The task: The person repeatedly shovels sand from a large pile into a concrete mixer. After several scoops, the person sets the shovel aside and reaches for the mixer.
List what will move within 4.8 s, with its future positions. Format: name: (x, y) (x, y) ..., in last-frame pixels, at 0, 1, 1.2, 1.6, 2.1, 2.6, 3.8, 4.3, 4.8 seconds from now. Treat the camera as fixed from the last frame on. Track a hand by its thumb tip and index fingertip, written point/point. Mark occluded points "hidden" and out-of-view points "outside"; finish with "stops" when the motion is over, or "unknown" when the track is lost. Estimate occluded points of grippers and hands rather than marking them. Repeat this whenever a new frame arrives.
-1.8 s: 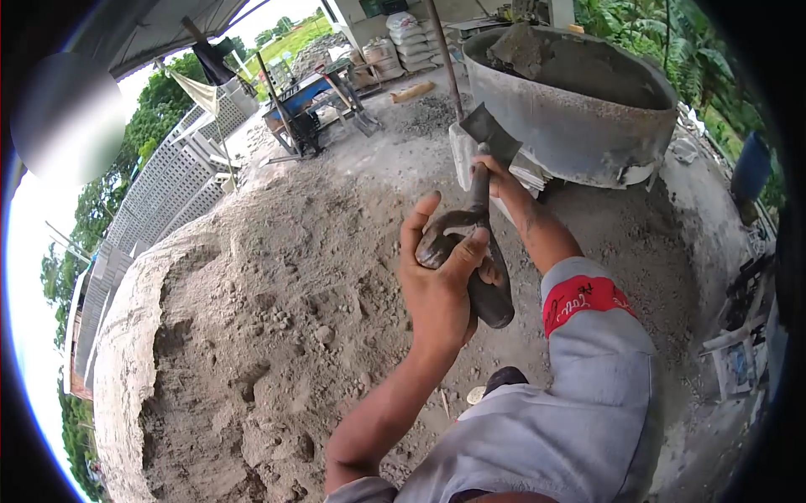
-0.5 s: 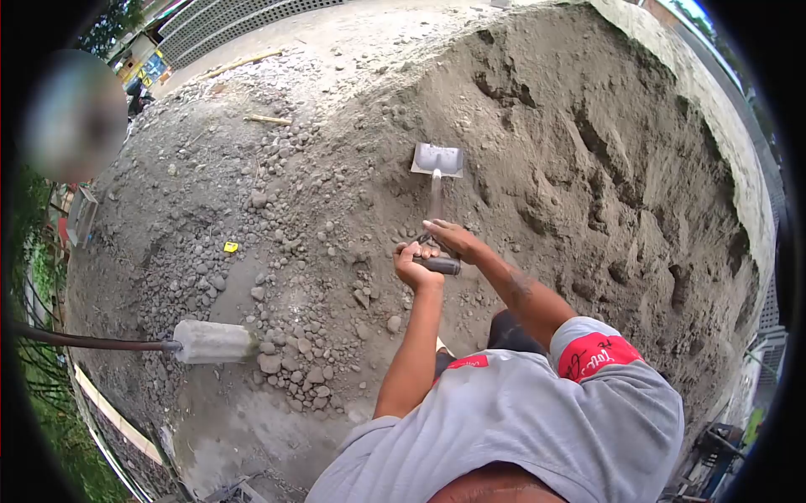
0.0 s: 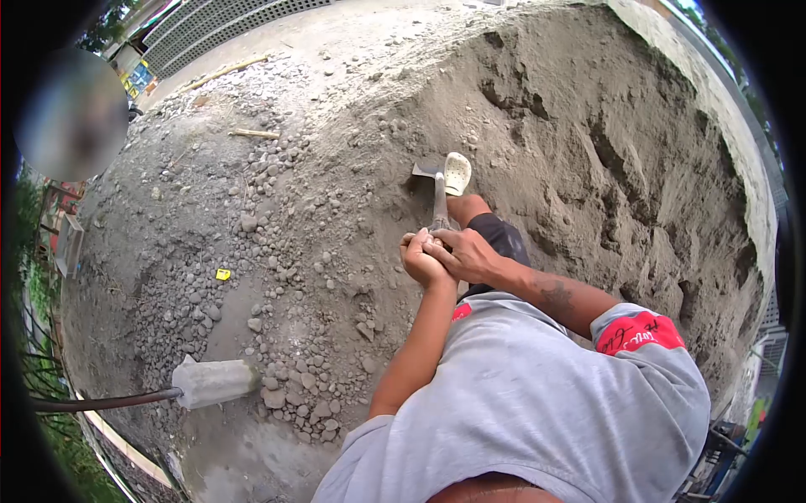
metal shovel with D-handle: (440, 206) (417, 240) (408, 233) (431, 226) (475, 293) (515, 393) outside (576, 485) (547, 294)
left hand: (421, 231)/(415, 238) (385, 318)/(383, 323) (360, 316)/(355, 326) (404, 330)/(390, 344) (416, 443)/(400, 443) (375, 472)/(364, 465) outside outside (514, 336)/(512, 343)
right hand: (431, 247)/(435, 242) (496, 254)/(501, 254) (444, 226)/(455, 228) (421, 218)/(423, 222) (460, 295)/(465, 297) (517, 382)/(517, 384) outside (555, 448)/(553, 448) (531, 323)/(529, 328)

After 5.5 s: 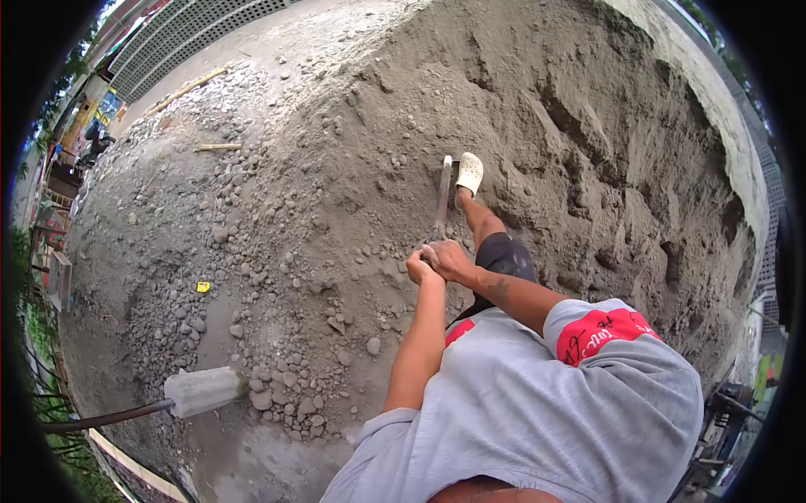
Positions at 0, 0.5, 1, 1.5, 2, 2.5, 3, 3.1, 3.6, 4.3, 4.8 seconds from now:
metal shovel with D-handle: (442, 207) (430, 212) (439, 217) (438, 295) (435, 399) (580, 480) hidden outside outside (441, 293) (407, 190)
left hand: (420, 250)/(424, 248) (397, 296)/(397, 300) (409, 311)/(402, 319) (387, 424)/(378, 425) (320, 497)/(311, 495) (494, 480)/(491, 473) unknown
right hand: (427, 251)/(427, 253) (452, 206)/(462, 214) (431, 208)/(435, 211) (430, 287)/(434, 288) (430, 386)/(431, 388) (589, 469)/(587, 472) unknown

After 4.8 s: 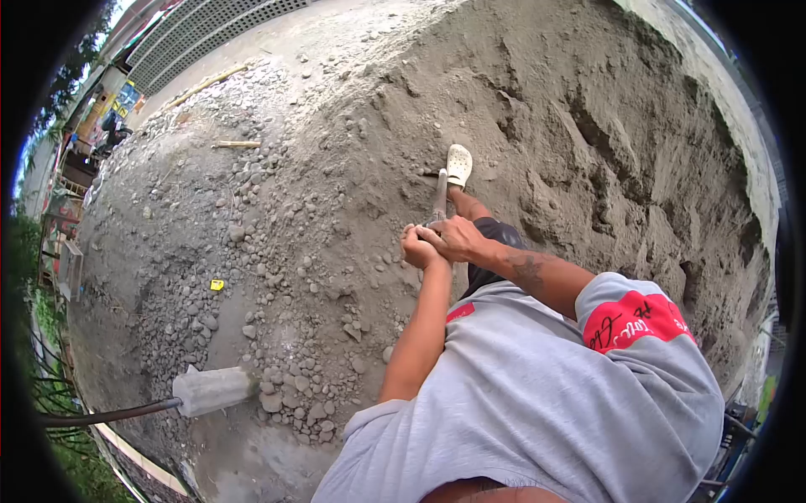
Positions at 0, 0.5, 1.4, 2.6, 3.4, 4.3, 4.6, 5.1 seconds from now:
metal shovel with D-handle: (440, 205) (434, 216) (431, 236) (481, 455) hidden (432, 442) (391, 292) (374, 228)
left hand: (410, 229)/(412, 224) (428, 261)/(432, 263) (395, 339)/(388, 344) (343, 491)/(334, 485) unknown
right hand: (423, 231)/(434, 239) (432, 261)/(430, 255) (426, 226)/(428, 227) (486, 439)/(487, 442) unknown

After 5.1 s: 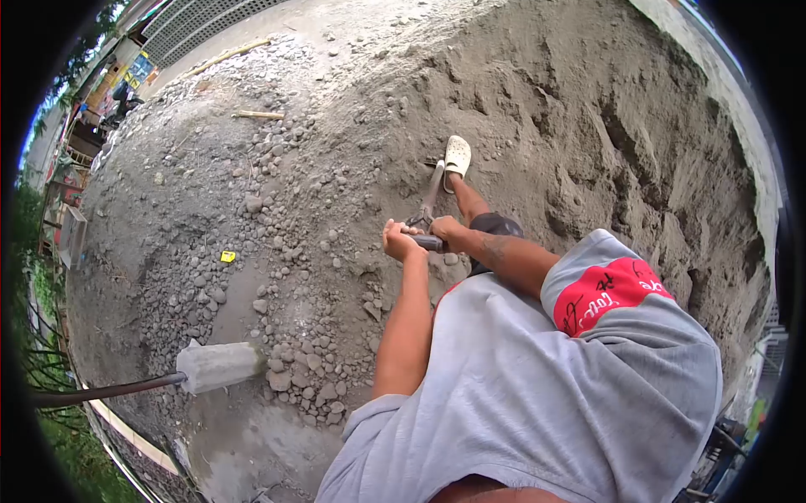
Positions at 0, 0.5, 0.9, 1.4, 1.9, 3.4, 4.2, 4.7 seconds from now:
metal shovel with D-handle: (429, 199) (426, 216) (424, 217) (442, 254) (462, 354) outside outside outside
left hand: (400, 224)/(396, 225) (409, 286)/(400, 289) (385, 294)/(383, 297) (393, 378)/(390, 380) (369, 390)/(365, 391) unknown
right hand: (445, 248)/(439, 241) (438, 238)/(448, 258) (420, 196)/(423, 204) (435, 244)/(437, 246) (456, 331)/(456, 335) outside outside outside

